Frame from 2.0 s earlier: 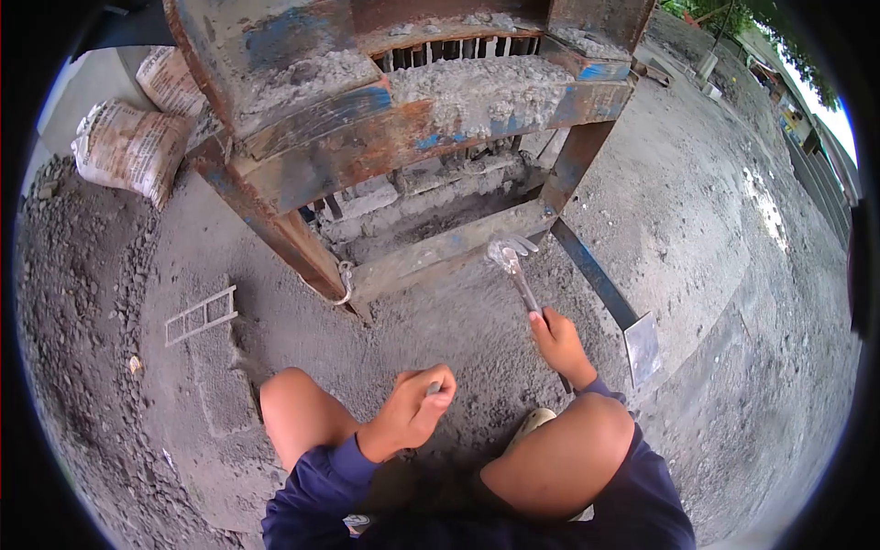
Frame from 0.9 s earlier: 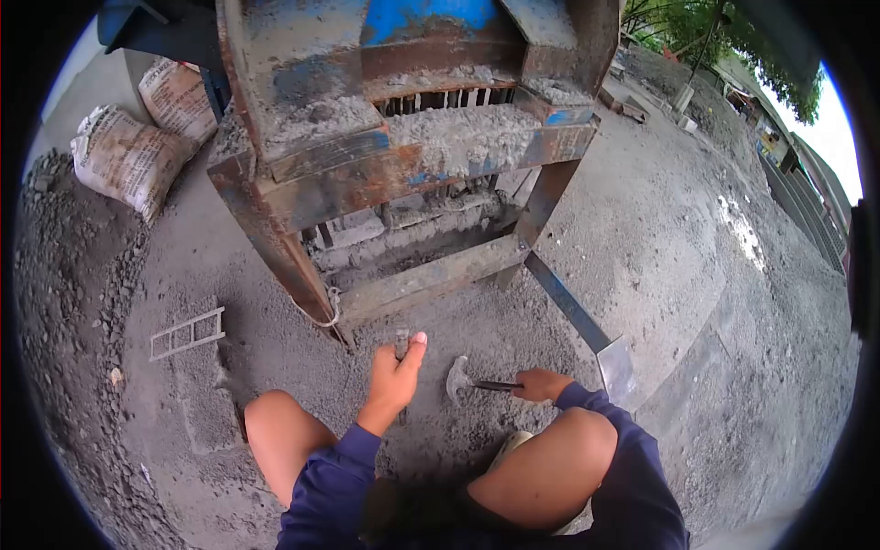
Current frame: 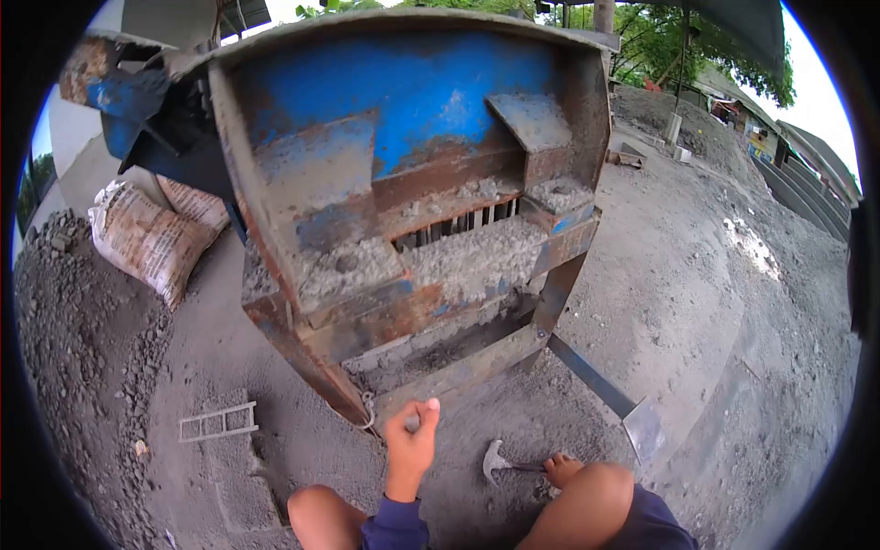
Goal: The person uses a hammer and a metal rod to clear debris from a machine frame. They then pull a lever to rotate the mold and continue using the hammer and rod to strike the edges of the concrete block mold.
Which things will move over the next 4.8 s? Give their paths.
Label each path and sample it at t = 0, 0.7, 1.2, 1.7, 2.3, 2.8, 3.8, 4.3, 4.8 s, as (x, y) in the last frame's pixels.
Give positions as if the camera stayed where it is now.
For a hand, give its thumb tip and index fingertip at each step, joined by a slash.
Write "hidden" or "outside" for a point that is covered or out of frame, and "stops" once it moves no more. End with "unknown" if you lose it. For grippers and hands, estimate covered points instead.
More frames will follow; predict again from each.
claw hammer: (523, 466) (695, 494) (806, 221) (772, 133) hidden hidden hidden hidden hidden
flat metal rod: (413, 423) (651, 297) (804, 125) (775, 137) hidden hidden hidden hidden hidden
long rusty metal lever: (604, 19) (604, 19) (604, 19) (604, 19) (756, 109) hidden (789, 416) (717, 484) (713, 486)
left hand: (428, 402)/(429, 423) (532, 173)/(519, 237) (762, 78)/(776, 133) (742, 4)/(709, 28) unknown
right hand: (545, 480)/(551, 470) (697, 510)/(691, 533) (829, 196)/(806, 280) (786, 130)/(798, 161) unknown

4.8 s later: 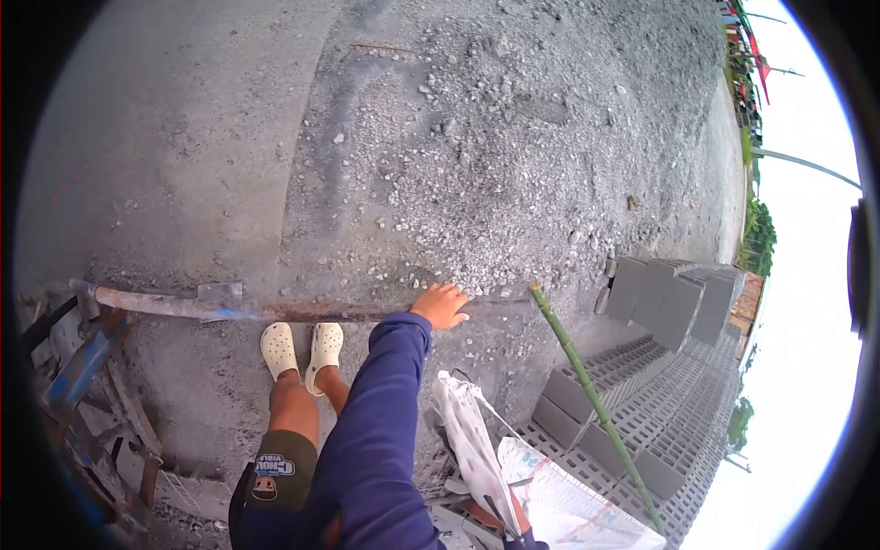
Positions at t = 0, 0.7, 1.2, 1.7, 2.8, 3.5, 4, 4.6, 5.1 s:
flat metal rod: hidden hidden (481, 435) hidden hidden hidden outside (209, 532) (172, 526)
long rusty metal lever: (316, 312) (290, 309) (124, 318) stops
left hand: (468, 319)/(462, 302) (465, 316)/(460, 300) (433, 371)/(436, 362) (149, 488)/(150, 478) unknown
right hand: (461, 500)/(473, 480) (479, 508)/(487, 510) (418, 453)/(415, 433) (284, 457)/(284, 443) unknown

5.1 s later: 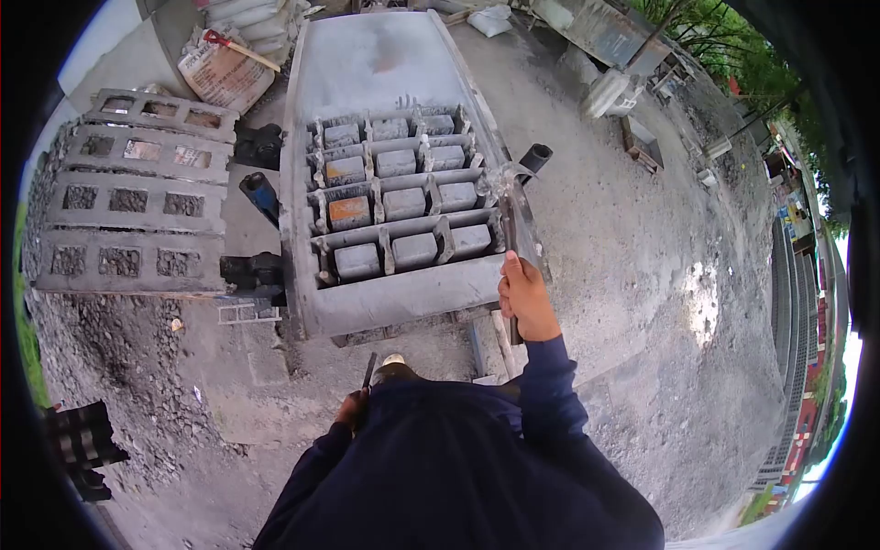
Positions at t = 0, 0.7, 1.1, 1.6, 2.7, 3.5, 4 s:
claw hammer: (509, 241) (515, 204) (651, 160) (508, 201) (545, 159) (494, 176) (508, 236)
flat metal rod: (366, 382) (361, 406) (351, 388) (348, 398) (365, 398) (363, 403) (357, 329)
left hand: (363, 391)/(362, 404) (364, 411)/(366, 421) (353, 393)/(354, 409) (351, 404)/(354, 422) (364, 404)/(366, 417) (366, 407)/(373, 421) (366, 344)/(348, 348)
right hand: (508, 255)/(505, 276) (518, 204)/(504, 230) (610, 182)/(582, 190) (507, 227)/(499, 248) (530, 190)/(533, 200) (494, 193)/(509, 192) (509, 244)/(506, 271)

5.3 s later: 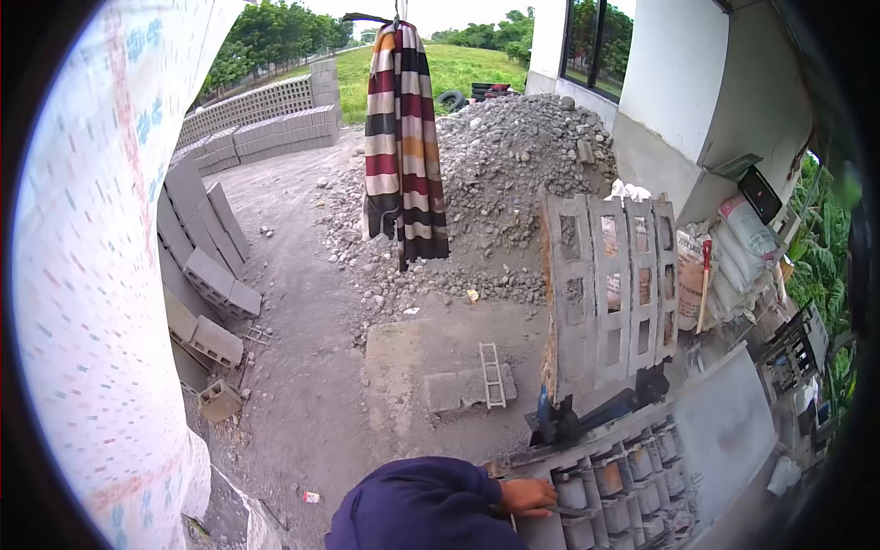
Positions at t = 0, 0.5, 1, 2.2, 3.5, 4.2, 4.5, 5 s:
claw hammer: hidden hidden hidden hidden outside (719, 534) (696, 545) outside

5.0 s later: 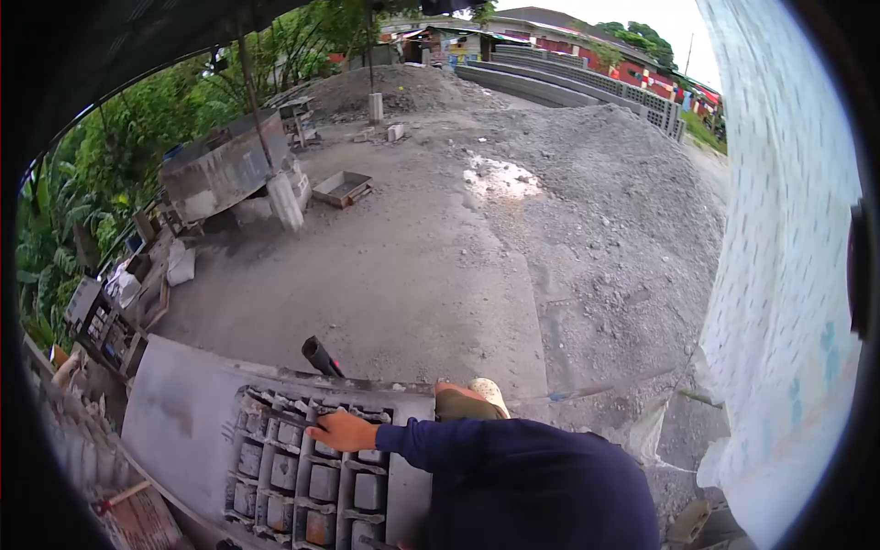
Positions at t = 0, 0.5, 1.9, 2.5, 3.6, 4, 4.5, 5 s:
claw hammer: (305, 422) (295, 414) (213, 446) (286, 411) (170, 316) (254, 403) (297, 406) (255, 287)
left hand: (371, 487)/(362, 489) (396, 526)/(390, 531) (400, 545)/outside (406, 546)/outside (400, 545)/outside stops
right hand: (308, 431)/(330, 436) (312, 426)/(330, 424) (231, 449)/(258, 447) (295, 418)/(317, 423) (184, 343)/(205, 361) (263, 406)/(287, 416) (305, 417)/(308, 399) (250, 329)/(254, 337)

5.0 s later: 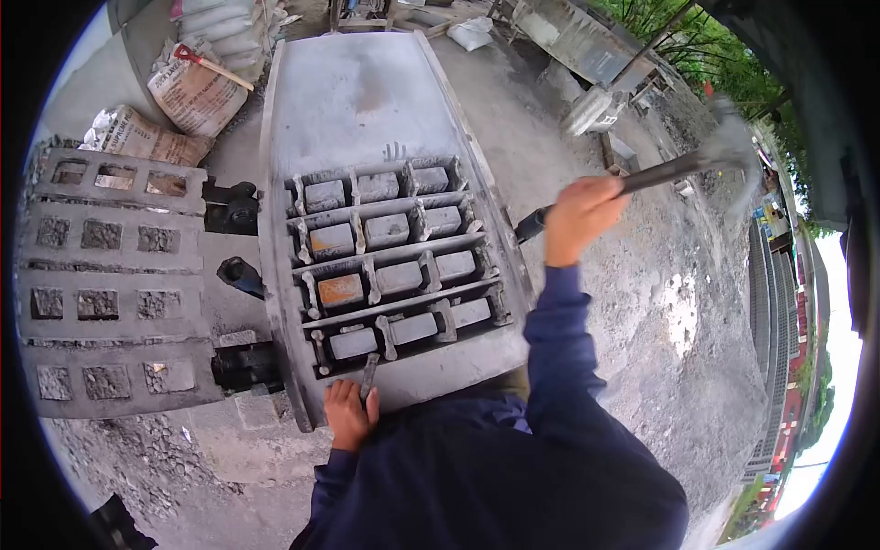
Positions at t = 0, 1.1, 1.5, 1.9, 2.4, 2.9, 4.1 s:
claw hammer: (657, 175) (578, 107) (477, 199) (592, 174) (537, 232) (496, 282) (554, 248)
right hand: (610, 177)/(592, 178) (566, 135)/(557, 160) (475, 213)/(482, 228) (588, 211)/(593, 223) (536, 264)/(534, 283) (495, 303)/(505, 305) (523, 273)/(525, 279)

